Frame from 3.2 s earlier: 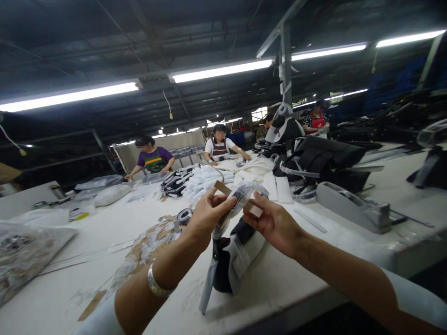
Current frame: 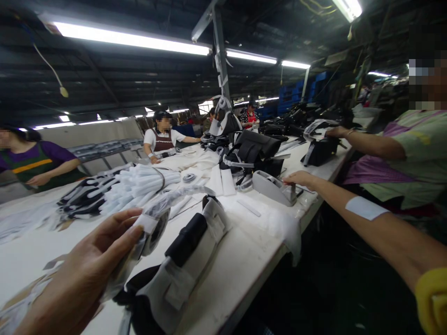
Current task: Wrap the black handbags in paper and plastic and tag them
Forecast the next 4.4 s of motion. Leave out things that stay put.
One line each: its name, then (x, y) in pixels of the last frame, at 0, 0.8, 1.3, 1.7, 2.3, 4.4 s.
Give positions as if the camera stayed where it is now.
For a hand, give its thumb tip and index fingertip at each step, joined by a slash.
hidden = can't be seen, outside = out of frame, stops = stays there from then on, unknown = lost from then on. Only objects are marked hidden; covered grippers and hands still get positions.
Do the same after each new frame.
black handbag wrapped in white paper: (178, 265) (180, 282) hidden hidden hidden (145, 264)
brown and white paper strip: (146, 223) (147, 228) (154, 229) (147, 242) (153, 241) hidden
piece of clear tape: hidden (299, 202) (194, 237) (156, 243) hidden hidden
left hand: (149, 219)/(141, 211) (147, 223)/(139, 213) (154, 231)/(149, 216) (152, 245)/(144, 225) (144, 246)/(145, 225) outside
right hand: (281, 177)/(285, 182) (295, 195)/(298, 201) (198, 235)/(197, 235) (155, 245)/(166, 249) (159, 248)/(162, 249) (188, 260)/(173, 240)

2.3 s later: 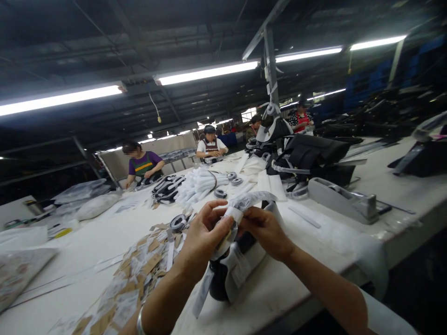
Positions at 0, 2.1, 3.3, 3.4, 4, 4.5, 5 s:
black handbag wrapped in white paper: (239, 261) (234, 233) (222, 224) stops
hang tag with string: hidden (148, 261) (164, 233) (164, 232) (184, 235) (203, 219) (208, 225)
left hand: (235, 213)/(228, 204) (150, 265)/(153, 261) (145, 195)/(143, 199) (148, 193)/(146, 197) (160, 192)/(159, 197) (180, 199)/(178, 204) (199, 221)/(199, 222)
right hand: (238, 221)/(237, 224) (246, 246)/(235, 226) (186, 227)/(180, 223) (182, 222)/(175, 214) (192, 226)/(187, 225) (207, 213)/(201, 213) (214, 209)/(204, 210)

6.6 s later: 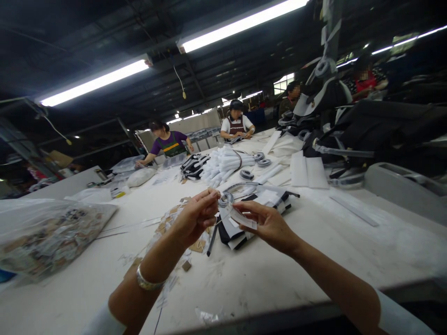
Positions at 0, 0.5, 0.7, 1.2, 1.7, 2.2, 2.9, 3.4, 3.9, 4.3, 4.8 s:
black handbag wrapped in white paper: (253, 212) (253, 212) (253, 212) (253, 212) (253, 212) (253, 212) (253, 212) (253, 212) (253, 212) (222, 208) (232, 231)
hang tag with string: (241, 218) (237, 215) (238, 217) (240, 222) (249, 222) (253, 220) (238, 236) (249, 210) (246, 211) (251, 210) (264, 222)
left hand: (221, 194)/(220, 200) (226, 201)/(226, 209) (227, 202)/(225, 211) (231, 199)/(229, 209) (235, 198)/(234, 208) (243, 235)/(237, 214) (230, 198)/(234, 197) (217, 197)/(218, 193) (215, 201)/(216, 202) (216, 193)/(219, 196) (232, 201)/(236, 195)
right hand: (239, 228)/(233, 206) (247, 215)/(240, 213) (246, 213)/(241, 212) (248, 229)/(240, 207) (242, 231)/(237, 206) (249, 221)/(242, 217) (256, 229)/(249, 204) (237, 196)/(235, 201) (231, 197)/(232, 203) (240, 193)/(240, 196) (245, 197)/(246, 208)

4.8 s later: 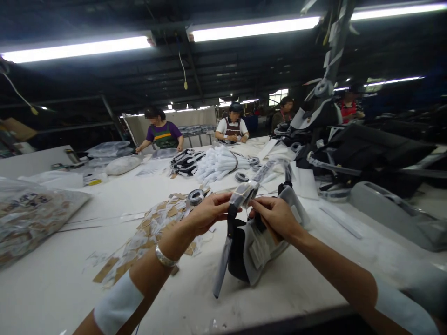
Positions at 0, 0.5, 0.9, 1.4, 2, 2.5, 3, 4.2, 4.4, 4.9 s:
black handbag wrapped in white paper: (262, 240) (307, 291) (300, 291) (300, 291) (300, 291) (300, 291) (300, 291) (293, 268) (292, 272) (284, 256)
hang tag with string: (269, 228) (283, 255) (303, 274) (274, 269) (263, 236) (248, 230) (246, 238) (248, 284) (252, 274) (244, 253)
left hand: (240, 204)/(242, 197) (254, 219)/(247, 213) (237, 216)/(234, 206) (229, 234)/(230, 213) (248, 245)/(235, 208) (242, 230)/(225, 199) (246, 242)/(242, 205) (238, 287)/(240, 268) (252, 278)/(260, 268) (235, 227)/(233, 211)
right hand: (251, 201)/(250, 211) (255, 212)/(249, 220) (261, 223)/(253, 215) (275, 248)/(262, 241) (255, 232)/(246, 226) (243, 231)/(233, 224) (242, 230)/(234, 228) (245, 216)/(235, 207) (244, 217)/(235, 209) (249, 216)/(239, 207)

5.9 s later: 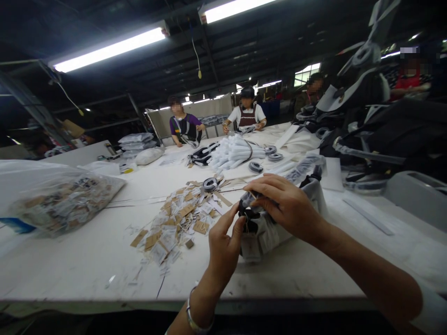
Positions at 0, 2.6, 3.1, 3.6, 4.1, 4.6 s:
black handbag with gold clasp: (398, 135) (421, 130) outside (292, 222) (276, 216) (275, 220)
right hand: (255, 198)/(246, 188) (373, 159)/(374, 154) outside unknown

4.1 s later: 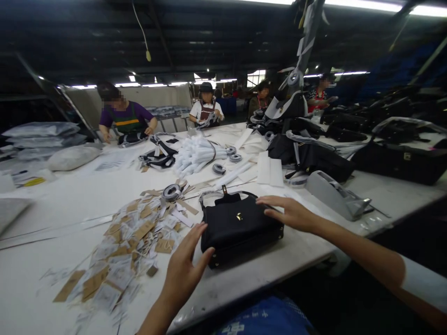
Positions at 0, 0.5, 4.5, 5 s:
black handbag with gold clasp: (241, 228) (238, 232) (228, 202) (228, 202)
white wrapping paper sheet: hidden hidden (249, 133) (240, 170)
left hand: (209, 248)/(204, 225) (224, 265)/(235, 235) unknown
right hand: (263, 211)/(255, 202) (266, 252)/(250, 228) (258, 135)/(257, 133) (255, 171)/(243, 169)

